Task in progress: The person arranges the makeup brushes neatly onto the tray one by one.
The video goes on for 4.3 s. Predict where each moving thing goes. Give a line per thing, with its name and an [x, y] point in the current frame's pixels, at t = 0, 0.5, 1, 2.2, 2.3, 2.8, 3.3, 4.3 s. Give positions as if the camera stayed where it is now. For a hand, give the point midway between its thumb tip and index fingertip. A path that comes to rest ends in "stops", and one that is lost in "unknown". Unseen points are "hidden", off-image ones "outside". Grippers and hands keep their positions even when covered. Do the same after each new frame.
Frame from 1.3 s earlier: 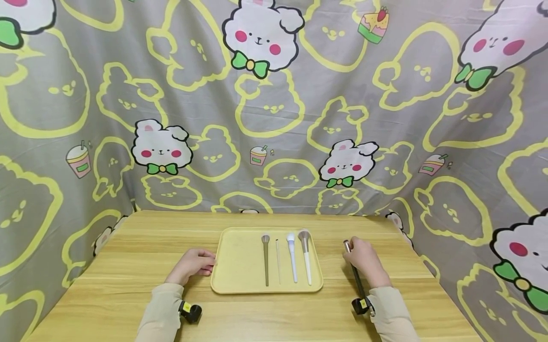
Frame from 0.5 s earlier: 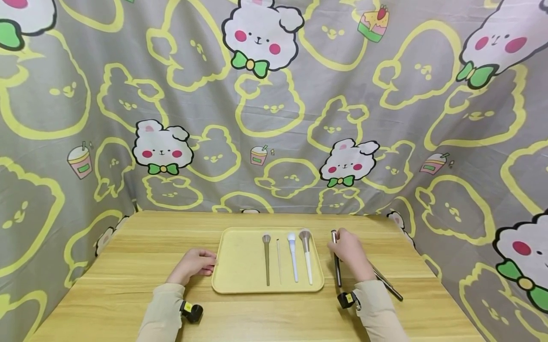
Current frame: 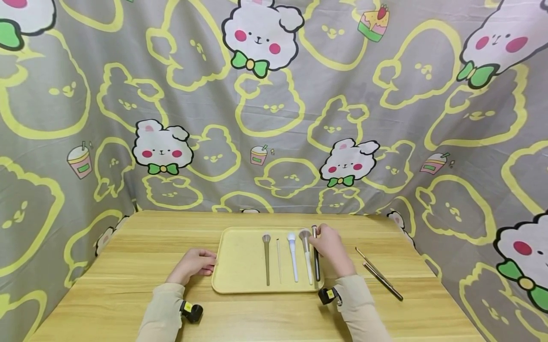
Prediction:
black makeup brush with silver ferrule: [316, 254] [297, 252] [279, 252] [254, 256] [254, 257] [254, 259] [254, 260] [254, 263]
right hand: [315, 240] [297, 239] [278, 238] [255, 241] [255, 242] [255, 244] stops

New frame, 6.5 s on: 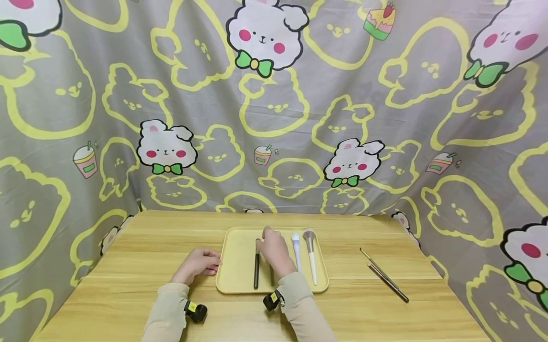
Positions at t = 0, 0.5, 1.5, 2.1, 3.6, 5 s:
short slim black makeup brush: [389, 283] [389, 283] [389, 283] [389, 283] [387, 282] [374, 278]
right hand: [261, 242] [272, 236] [318, 233] [345, 244] [384, 273] [369, 270]

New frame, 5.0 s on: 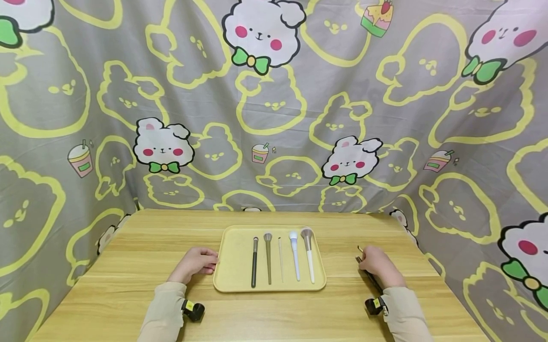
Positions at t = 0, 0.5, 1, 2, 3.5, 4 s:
short slim black makeup brush: [372, 276] [366, 271] [359, 264] [328, 250] [267, 245] [252, 249]
right hand: [367, 269] [364, 261] [359, 255] [329, 240] [266, 236] [253, 239]

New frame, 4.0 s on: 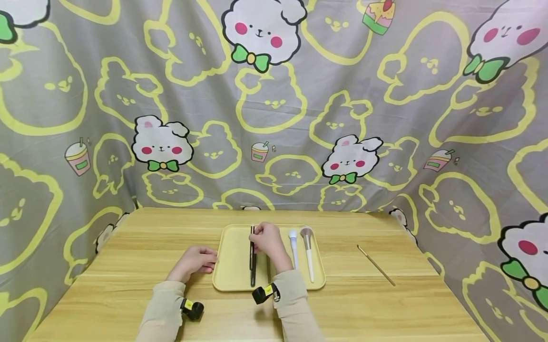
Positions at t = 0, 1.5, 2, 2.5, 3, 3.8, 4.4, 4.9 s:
short slim black makeup brush: [252, 248] [239, 259] stops
right hand: [252, 238] [240, 251] stops

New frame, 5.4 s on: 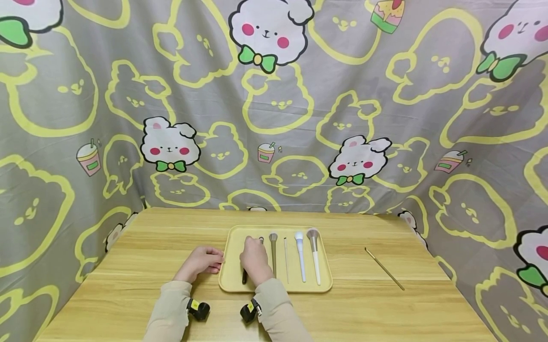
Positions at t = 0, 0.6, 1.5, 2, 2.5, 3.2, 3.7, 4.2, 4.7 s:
right hand: [245, 252] [246, 252] [246, 253] [246, 253] [247, 252] [250, 247] [260, 240] [276, 233] [302, 228]

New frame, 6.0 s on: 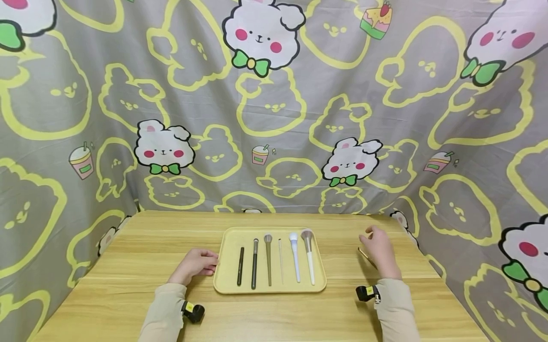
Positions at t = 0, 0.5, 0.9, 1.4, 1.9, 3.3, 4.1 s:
thin gold makeup brush: [374, 266] [374, 266] [375, 265] [376, 266] [376, 265] [375, 258] [369, 254]
right hand: [366, 237] [376, 249] [375, 262] [377, 264] [377, 263] [374, 254] [366, 250]

